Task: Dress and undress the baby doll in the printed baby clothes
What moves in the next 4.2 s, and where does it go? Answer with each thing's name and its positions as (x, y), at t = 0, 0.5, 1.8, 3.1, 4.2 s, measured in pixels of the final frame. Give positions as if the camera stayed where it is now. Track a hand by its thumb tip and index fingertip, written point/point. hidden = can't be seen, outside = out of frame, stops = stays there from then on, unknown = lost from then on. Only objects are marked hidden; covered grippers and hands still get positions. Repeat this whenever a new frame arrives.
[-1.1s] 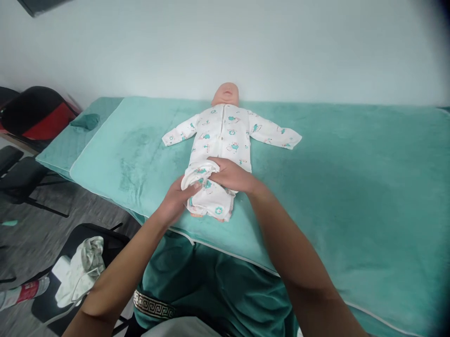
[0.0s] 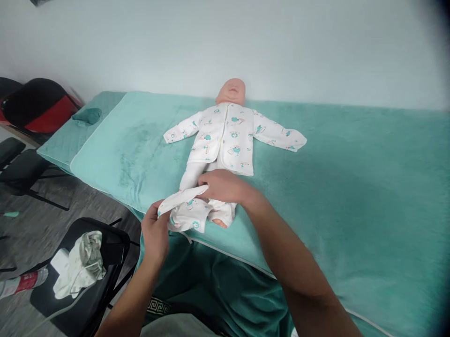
white printed baby pants: (195, 210) (198, 211) (205, 186) (209, 186) (206, 191)
white printed baby shirt: (225, 137) (225, 137) (225, 137) (235, 135) (224, 136)
left hand: (174, 205)/(172, 201) (179, 203)/(181, 204) (191, 154)/(189, 155) (185, 157)/(187, 156) (179, 137)/(183, 134)
right hand: (197, 195)/(205, 193) (198, 191)/(202, 191) (203, 164)/(211, 167) (251, 171)/(254, 171) (231, 189)/(234, 188)

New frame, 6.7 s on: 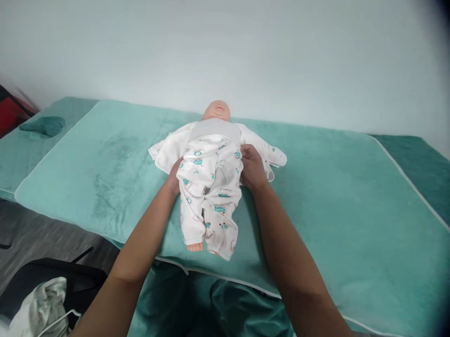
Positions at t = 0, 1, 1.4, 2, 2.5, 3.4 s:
white printed baby pants: (210, 190) (213, 193) (213, 187) (213, 186) (213, 188) (222, 185)
left hand: (193, 157)/(192, 161) (202, 149)/(194, 151) (196, 129)/(190, 134) (193, 153)/(192, 147) (197, 165)/(197, 158) (208, 157)/(209, 155)
right hand: (232, 156)/(241, 153) (229, 143)/(232, 146) (224, 127)/(231, 132) (236, 148)/(237, 151) (232, 158)/(232, 156) (233, 151)/(242, 157)

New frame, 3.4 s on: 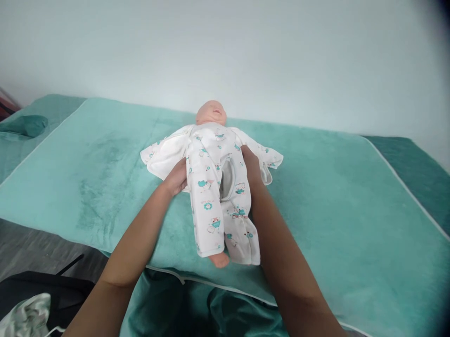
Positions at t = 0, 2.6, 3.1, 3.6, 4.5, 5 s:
white printed baby pants: (219, 190) (213, 192) (215, 192) (210, 190) (210, 193) (209, 189)
baby doll: (215, 167) (211, 167) (212, 167) (208, 166) (206, 170) (206, 170)
right hand: (229, 154)/(239, 160) (220, 158)/(219, 157) (225, 154)/(224, 157) (227, 152)/(227, 152) (219, 136)/(220, 132) (212, 126)/(217, 125)

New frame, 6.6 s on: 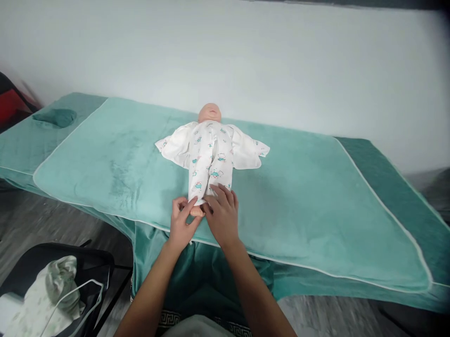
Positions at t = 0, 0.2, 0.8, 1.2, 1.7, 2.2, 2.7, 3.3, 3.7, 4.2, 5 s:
white printed baby pants: (211, 164) (209, 165) (216, 168) (220, 165) (225, 171) (216, 172) (217, 170) (217, 166) (220, 170) (218, 170) (211, 174)
left hand: (199, 212)/(197, 198) (199, 212)/(197, 199) (194, 214)/(191, 208) (212, 213)/(221, 205) (212, 219)/(220, 220) (187, 171)/(191, 163) (199, 170)/(204, 163) (199, 166)/(199, 160) (193, 165)/(198, 161) (192, 167)/(193, 169) (167, 155)/(162, 150)
right hand: (207, 202)/(204, 202) (207, 209)/(203, 208) (208, 219)/(204, 217) (228, 212)/(227, 208) (241, 225)/(241, 227) (232, 170)/(226, 168) (224, 171)/(220, 166) (218, 171)/(213, 166) (221, 175)/(215, 170) (236, 175)/(230, 179) (249, 150)/(246, 148)

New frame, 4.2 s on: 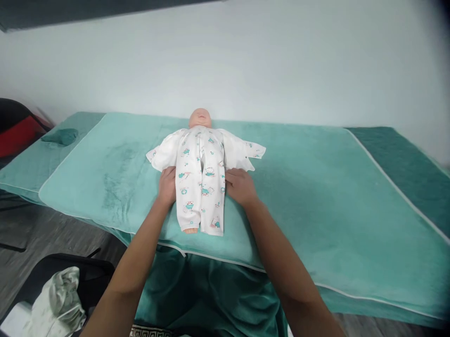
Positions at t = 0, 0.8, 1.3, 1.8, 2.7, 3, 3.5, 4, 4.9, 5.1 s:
white printed baby pants: (200, 179) (199, 201) stops
white printed baby shirt: (202, 150) (203, 154) (200, 152) (198, 152) (196, 157) (195, 156) (204, 156) stops
left hand: (182, 176)/(184, 177) (158, 165)/(154, 160) (156, 165)/(155, 165) (156, 164)/(155, 166) (166, 171)/(167, 170) (188, 176)/(192, 176) (189, 155)/(195, 156) (199, 131)/(200, 131) stops
right hand: (228, 181)/(222, 186) (238, 154)/(237, 152) (210, 179)/(202, 170) (205, 176)/(211, 179) (190, 128)/(183, 128) (202, 125)/(196, 123) (204, 135)/(208, 134) (207, 128)/(208, 129) (204, 132)/(204, 133) (204, 132)/(203, 134)

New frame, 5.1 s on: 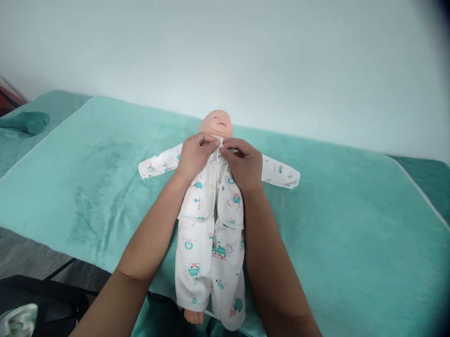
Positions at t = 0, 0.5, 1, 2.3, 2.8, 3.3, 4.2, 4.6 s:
left hand: (219, 141)/(218, 145) (215, 144)/(215, 136) (208, 147)/(220, 144) (219, 163)/(218, 165) (221, 166)/(217, 166) (219, 168)/(219, 159) (212, 171)/(215, 162) (212, 169)/(217, 166)
right hand: (224, 149)/(222, 150) (216, 152)/(215, 153) (227, 149)/(225, 146) (222, 167)/(223, 168) (218, 171)/(221, 168) (213, 180)/(219, 168) (221, 175)/(223, 167) (224, 173)/(225, 170)

